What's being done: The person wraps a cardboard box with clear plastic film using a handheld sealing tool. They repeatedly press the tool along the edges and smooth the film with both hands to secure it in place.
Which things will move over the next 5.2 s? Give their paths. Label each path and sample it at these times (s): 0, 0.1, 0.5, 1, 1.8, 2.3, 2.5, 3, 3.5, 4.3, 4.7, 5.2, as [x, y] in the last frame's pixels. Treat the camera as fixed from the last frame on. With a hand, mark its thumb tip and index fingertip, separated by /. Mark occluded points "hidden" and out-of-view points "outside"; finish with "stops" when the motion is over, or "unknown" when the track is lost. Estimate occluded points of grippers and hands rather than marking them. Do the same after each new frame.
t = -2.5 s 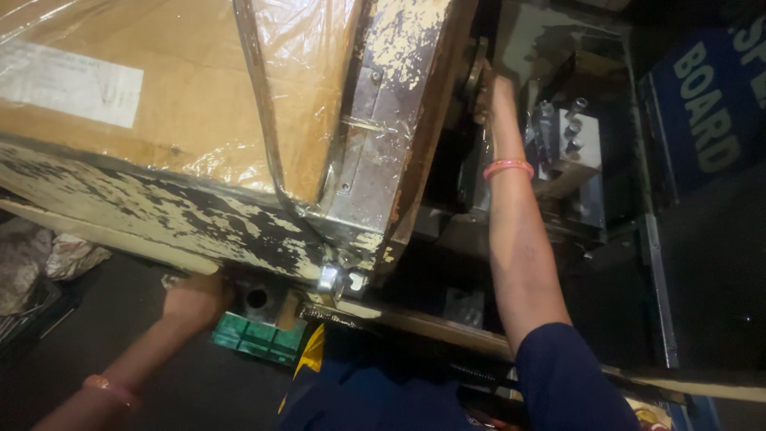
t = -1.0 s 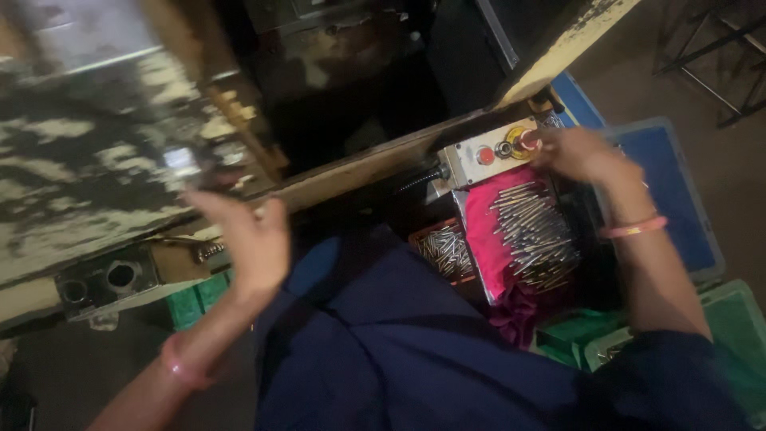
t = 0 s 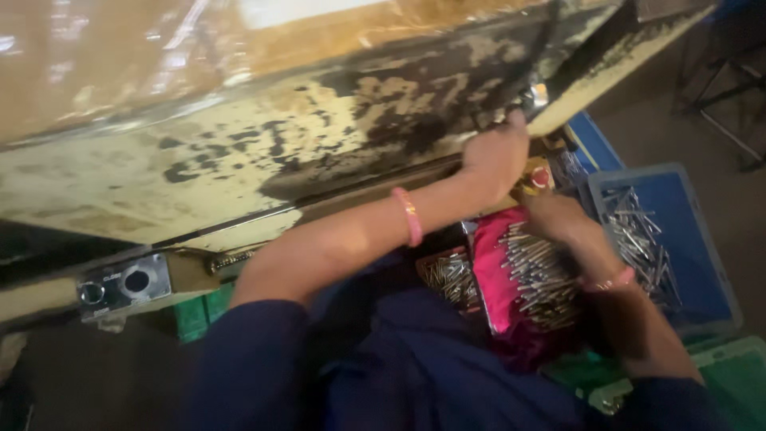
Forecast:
sliding machine door with plastic-covered cardboard panel: [305, 78] [313, 77] [302, 93] outside stops
left hand: [514, 139]/[510, 129] [521, 137]/[516, 120] [493, 143]/[500, 117] outside [232, 41]/outside [244, 49]/outside [244, 50]/[230, 2] [254, 56]/[236, 4] [250, 56]/[237, 7] [258, 58]/[238, 8] stops
right hand: [525, 228]/[514, 194] [540, 214]/[543, 188] [562, 119]/[570, 60] outside outside outside outside outside outside outside stops

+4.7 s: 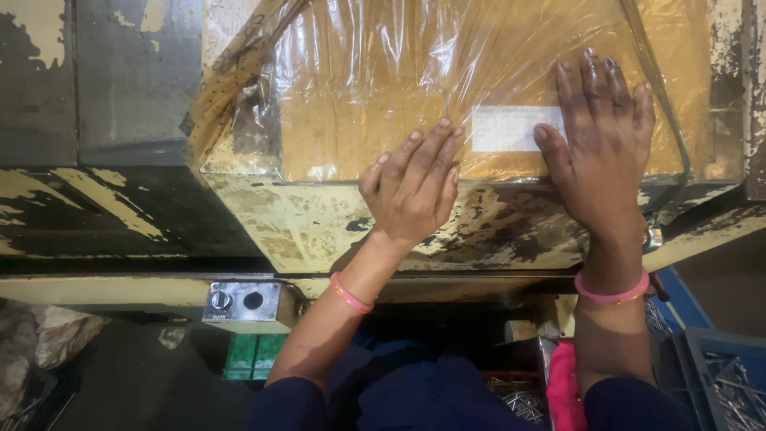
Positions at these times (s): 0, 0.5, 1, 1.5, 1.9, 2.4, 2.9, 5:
left hand: [452, 166]/[453, 131] [452, 168]/[452, 131] [436, 113]/[396, 51] [438, 123]/[398, 63] [438, 124]/[397, 65] [439, 125]/[400, 66] [437, 124]/[400, 65] [496, 202]/[487, 160]
right hand: [539, 125]/[559, 66] [542, 125]/[561, 66] [538, 125]/[563, 72] [540, 128]/[562, 73] [542, 130]/[562, 75] [540, 129]/[560, 76] [541, 128]/[560, 74] [675, 270]/[684, 271]

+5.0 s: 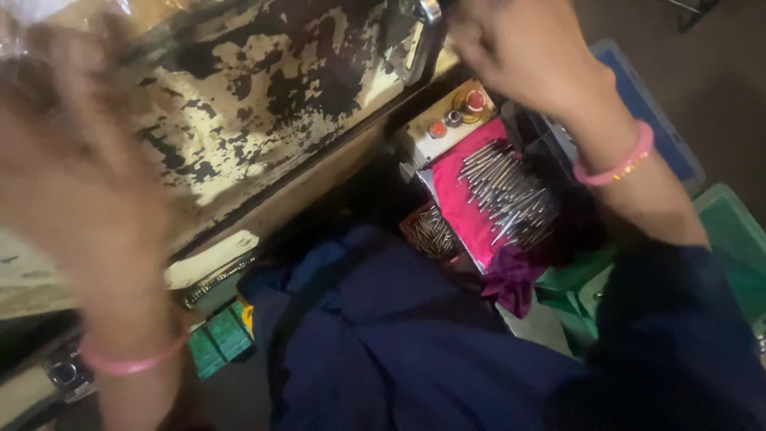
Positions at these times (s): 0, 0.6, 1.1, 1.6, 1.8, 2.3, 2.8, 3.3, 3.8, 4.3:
sliding machine door with plastic-covered cardboard panel: [227, 102] [227, 102] [200, 127] [160, 127] [135, 142] outside outside outside outside outside
steel pin: hidden hidden hidden [474, 142] [481, 160] [434, 110] [235, 34] outside outside outside
left hand: [127, 97]/[62, 40] [433, 60]/[407, 15] [455, 25]/[439, 15] [459, 22]/[441, 13] [437, 44]/[415, 28] [98, 237]/[137, 237] [123, 208]/[136, 211] [137, 218]/[137, 215] [136, 228]/[130, 218] [142, 231]/[132, 220]
right hand: [458, 53]/[471, 48] [504, 153]/[501, 149] [479, 161]/[480, 150] [468, 156]/[473, 147] [477, 161]/[474, 159] [437, 103]/[434, 112] [240, 17]/[235, 26] outside outside outside

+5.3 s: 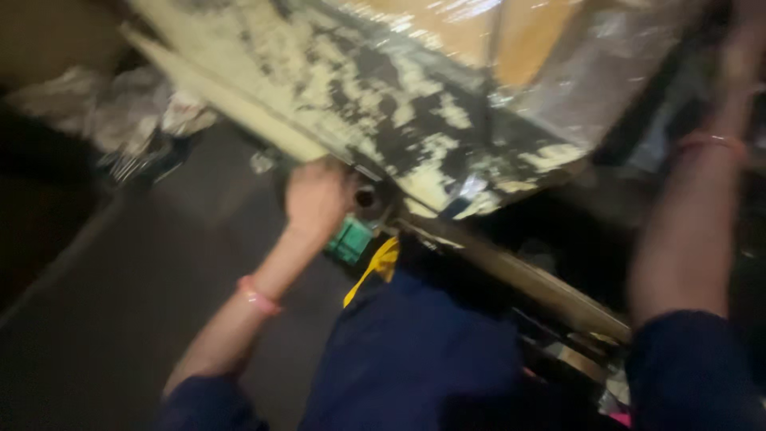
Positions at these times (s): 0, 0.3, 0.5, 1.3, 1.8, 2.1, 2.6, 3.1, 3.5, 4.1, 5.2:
sliding machine door with plastic-covered cardboard panel: [419, 72] [419, 72] [419, 72] [419, 72] [419, 72] [419, 72] [413, 87] [408, 96] [467, 128] [558, 151] [641, 125]
black rotary selector knob: [340, 181] [311, 186] [307, 188] [305, 190] [309, 186] hidden hidden hidden [319, 182] stops
left hand: [353, 182]/[338, 177] [315, 182]/[311, 185] [310, 185]/[302, 177] [308, 178]/[310, 192] [318, 190]/[303, 183] [380, 193]/[374, 171] [443, 213]/[432, 157] [447, 205]/[401, 143] [565, 294]/[568, 238] [742, 354]/[753, 339] unknown
right hand: outside outside/[665, 9] outside/[660, 25] outside/[651, 14] outside/[648, 23] [652, 24]/[638, 48] [669, 302]/[676, 302] outside outside/[708, 409] outside/[660, 425] unknown

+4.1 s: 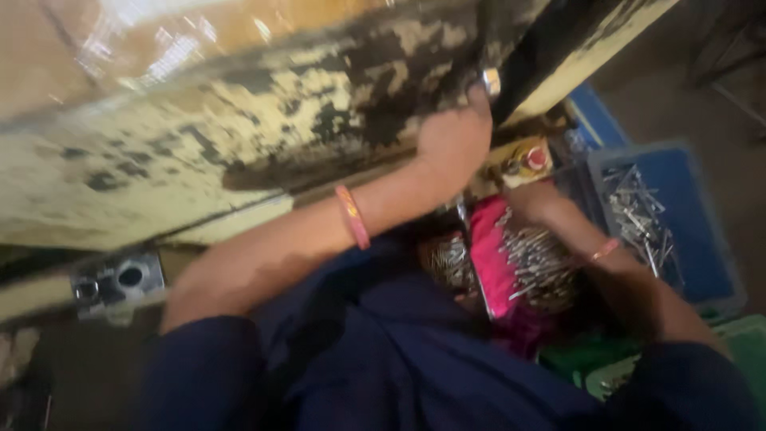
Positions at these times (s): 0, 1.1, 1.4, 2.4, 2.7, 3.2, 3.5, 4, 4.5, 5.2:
sliding machine door with plastic-covered cardboard panel: [257, 90] [183, 7] stops

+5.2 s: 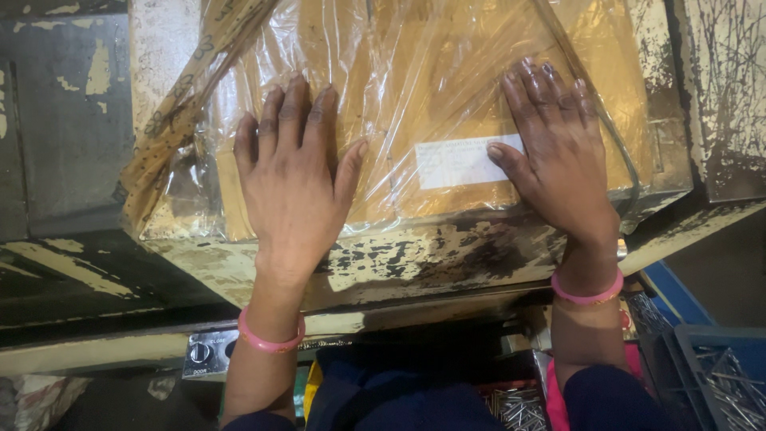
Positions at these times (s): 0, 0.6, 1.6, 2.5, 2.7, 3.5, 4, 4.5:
left hand: [361, 140]/[324, 86] [361, 139]/[323, 88] [359, 141]/[324, 91] [358, 142]/[325, 96] [355, 144]/[323, 96] [340, 156]/[333, 127] [339, 161]/[335, 125] [342, 168]/[342, 133]
right hand: [490, 144]/[507, 75] [493, 144]/[510, 75] [492, 146]/[511, 80] [494, 146]/[512, 83] [492, 145]/[512, 83] [514, 129]/[521, 94] [535, 133]/[532, 101] [532, 139]/[531, 103]

